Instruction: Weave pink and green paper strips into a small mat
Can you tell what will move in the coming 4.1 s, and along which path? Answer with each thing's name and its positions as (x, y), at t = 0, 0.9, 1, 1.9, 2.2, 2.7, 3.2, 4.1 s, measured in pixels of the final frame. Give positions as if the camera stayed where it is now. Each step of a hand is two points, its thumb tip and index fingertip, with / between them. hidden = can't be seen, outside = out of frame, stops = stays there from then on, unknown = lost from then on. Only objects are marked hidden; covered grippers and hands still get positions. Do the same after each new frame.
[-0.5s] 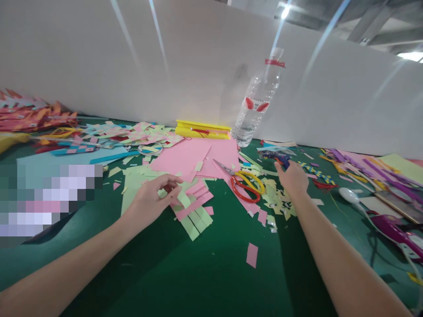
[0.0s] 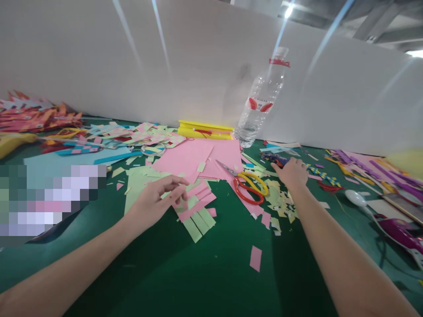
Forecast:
red and yellow scissors: (244, 181) (242, 179) (243, 176) (230, 203) (230, 204) (234, 204) (238, 207) (230, 207)
left hand: (185, 185)/(188, 188) (181, 199)/(178, 199) (180, 199)/(180, 200) (184, 205)/(186, 203) stops
right hand: (274, 162)/(290, 159) (247, 186)/(248, 180) (251, 185)/(250, 176) (237, 196)/(237, 193) (235, 196)/(235, 195) (239, 196)/(238, 198) (241, 198)/(241, 200) (235, 197)/(235, 198)

